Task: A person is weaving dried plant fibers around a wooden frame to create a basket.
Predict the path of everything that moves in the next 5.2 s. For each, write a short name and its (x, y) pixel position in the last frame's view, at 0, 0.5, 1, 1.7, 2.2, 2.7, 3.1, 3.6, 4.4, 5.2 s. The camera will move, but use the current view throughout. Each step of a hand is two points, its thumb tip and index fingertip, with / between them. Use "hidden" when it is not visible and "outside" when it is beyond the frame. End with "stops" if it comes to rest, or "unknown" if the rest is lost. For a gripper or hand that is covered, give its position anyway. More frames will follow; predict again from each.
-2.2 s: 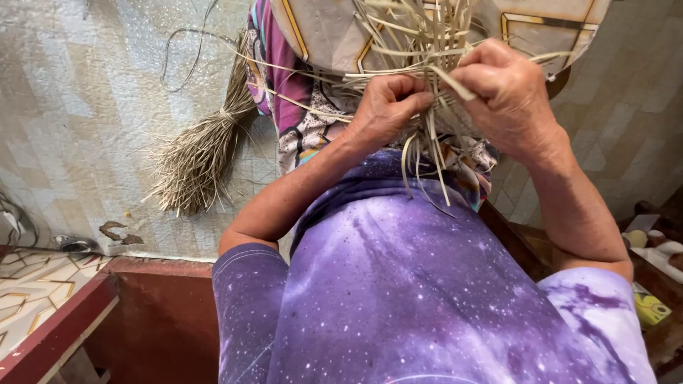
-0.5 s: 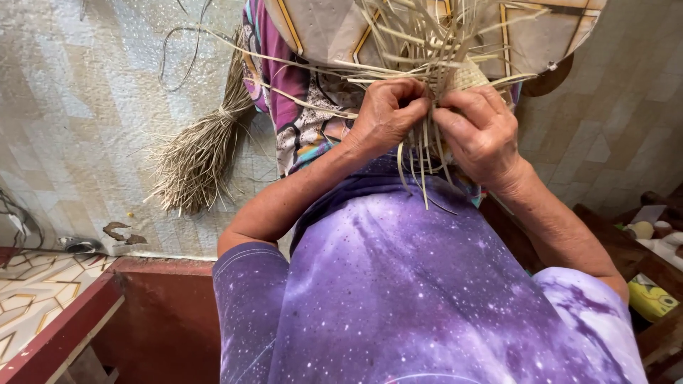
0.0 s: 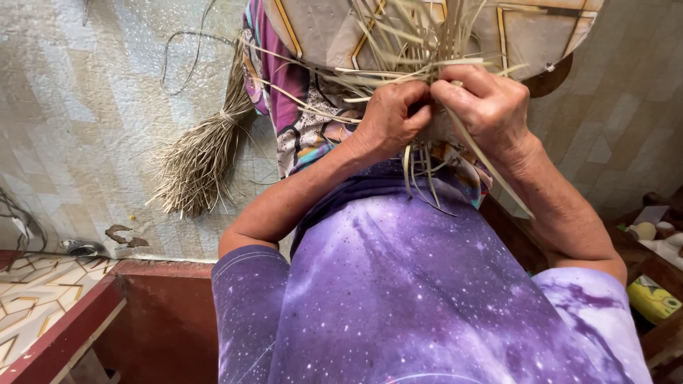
partly woven straw basket: (442, 87) (437, 84) (440, 85) (461, 69) (449, 53) (449, 54) (450, 54) (456, 72) (448, 69) (446, 70)
left hand: (425, 108)/(421, 112) (424, 102)/(411, 108) (428, 104)/(414, 113) (450, 86)/(437, 95) (427, 74)/(428, 66) (424, 78)/(422, 65) (432, 71)/(428, 69) (432, 68)/(416, 86) (412, 99)/(408, 89) (415, 100)/(411, 92)
right hand: (444, 82)/(436, 86) (443, 94)/(434, 89) (429, 88)/(438, 89) (458, 107)/(436, 111) (450, 73)/(445, 71) (422, 84)/(423, 61) (430, 67)/(433, 66) (409, 118)/(428, 93) (420, 102)/(455, 63) (426, 104)/(444, 79)

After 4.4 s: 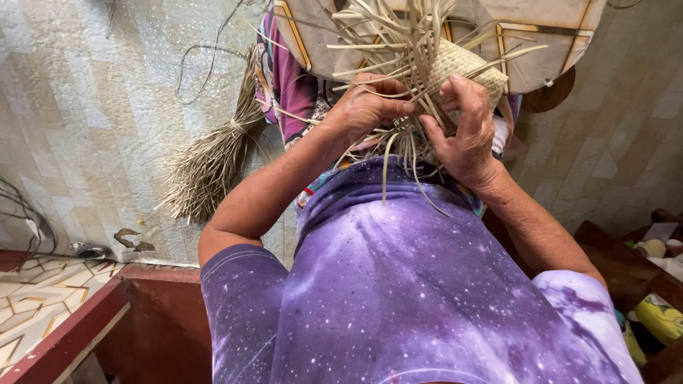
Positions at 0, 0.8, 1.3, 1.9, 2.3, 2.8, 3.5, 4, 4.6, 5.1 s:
partly woven straw basket: (448, 82) (447, 83) (441, 90) (434, 96) (438, 95) (441, 93) (450, 95) (453, 94) (452, 95) (449, 101)
left hand: (415, 109)/(411, 100) (418, 111)/(414, 103) (427, 110)/(427, 102) (418, 110)/(411, 121) (425, 109)/(422, 116) (416, 115)/(416, 118) (425, 114)/(429, 110) (419, 118)/(433, 114) (430, 111)/(425, 108) (436, 117)/(426, 117)
right hand: (422, 112)/(454, 76) (428, 114)/(444, 91) (436, 108)/(428, 103) (424, 88)/(425, 86) (419, 99)/(415, 86) (422, 106)/(421, 95) (430, 127)/(428, 122) (435, 126)/(429, 119) (443, 121)/(432, 118) (442, 118)/(435, 114)

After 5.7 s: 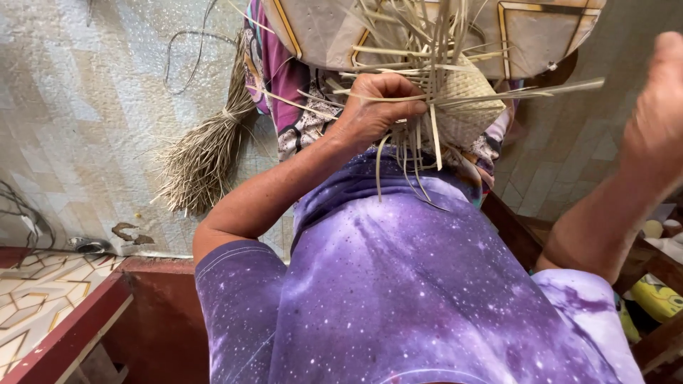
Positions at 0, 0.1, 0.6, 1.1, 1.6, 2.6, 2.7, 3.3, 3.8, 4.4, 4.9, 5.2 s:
partly woven straw basket: (450, 96) (454, 95) (449, 92) (464, 65) (461, 74) (463, 79) (463, 79) (460, 81) (460, 84) (450, 83) stops
left hand: (428, 107)/(421, 102) (429, 108)/(423, 103) (436, 109)/(433, 105) (437, 84)/(429, 88) (440, 90)/(421, 96) (444, 92)/(438, 94) (445, 92)/(439, 95) (443, 91)/(427, 101) (441, 98)/(439, 98) (433, 95)/(439, 98) (433, 104)/(435, 105) (434, 98)/(435, 96)

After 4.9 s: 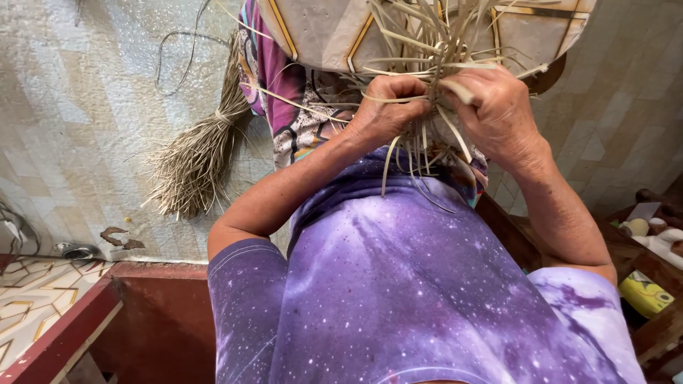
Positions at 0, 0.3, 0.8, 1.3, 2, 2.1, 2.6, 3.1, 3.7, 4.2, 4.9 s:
left hand: (428, 106)/(429, 107) (428, 100)/(430, 98) (423, 95)/(425, 102) (430, 106)/(424, 111) (423, 108)/(414, 114) (423, 106)/(419, 113) (425, 109)/(412, 114) (432, 101)/(429, 99) (419, 88)/(421, 81) (430, 86)/(412, 101) (420, 102)/(415, 98)
right hand: (440, 90)/(441, 86) (441, 96)/(436, 90) (429, 98)/(433, 96) (437, 114)/(432, 108) (446, 86)/(445, 83) (443, 94)/(434, 88) (424, 79)/(432, 82) (444, 114)/(438, 116) (429, 90)/(421, 71) (424, 106)/(433, 85) (432, 111)/(457, 76)

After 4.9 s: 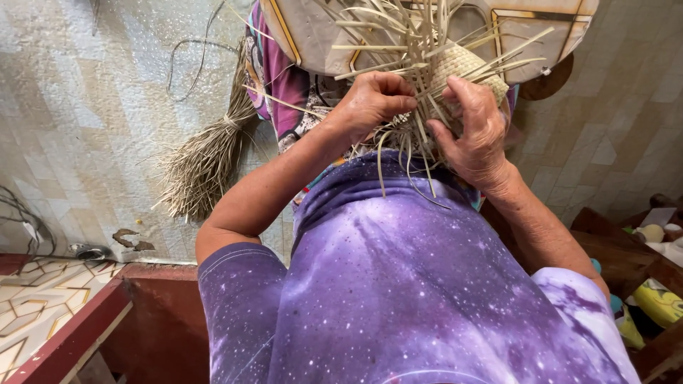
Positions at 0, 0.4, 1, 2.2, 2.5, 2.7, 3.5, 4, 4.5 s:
partly woven straw basket: (447, 84) (445, 83) (442, 85) (438, 95) (440, 95) (439, 95) (443, 96) (449, 100) (450, 96)
left hand: (419, 105)/(414, 101) (414, 109)/(412, 100) (411, 108)/(410, 107) (421, 125)/(424, 119) (418, 126)/(419, 120) (420, 124)/(422, 120) (421, 123)/(425, 123) (420, 121)/(428, 118) (426, 123)/(428, 118)
right hand: (431, 114)/(453, 79) (429, 113)/(450, 75) (430, 112)/(443, 81) (420, 99)/(421, 100) (433, 112)/(422, 95) (431, 116)/(421, 100) (429, 140)/(426, 137) (429, 142)/(429, 139) (433, 137)/(429, 134)

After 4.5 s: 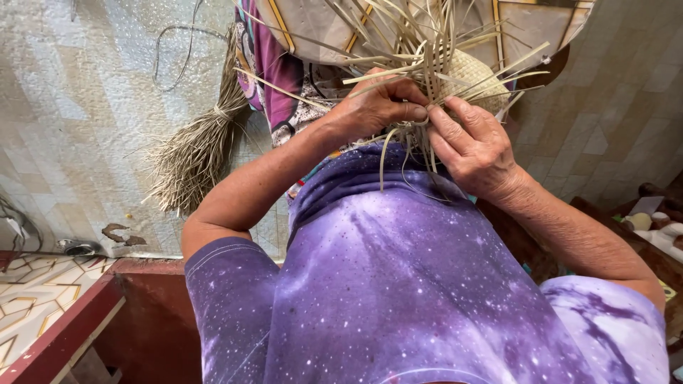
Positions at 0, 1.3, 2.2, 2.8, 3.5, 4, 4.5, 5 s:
partly woven straw basket: (454, 87) (454, 90) (447, 94) (443, 93) (438, 93) (439, 93) (444, 90) (446, 92)
left hand: (428, 115)/(430, 110) (431, 107)/(430, 101) (428, 111)/(427, 111) (422, 111)/(425, 108) (421, 108)/(417, 115) (419, 107)/(418, 113) (428, 104)/(424, 114) (431, 110)/(424, 119)
right hand: (436, 130)/(431, 127) (436, 129)/(445, 122) (434, 122)/(436, 109) (431, 95)/(432, 100) (435, 95)/(432, 90) (441, 94)/(427, 99) (432, 123)/(428, 126) (439, 122)/(437, 119)

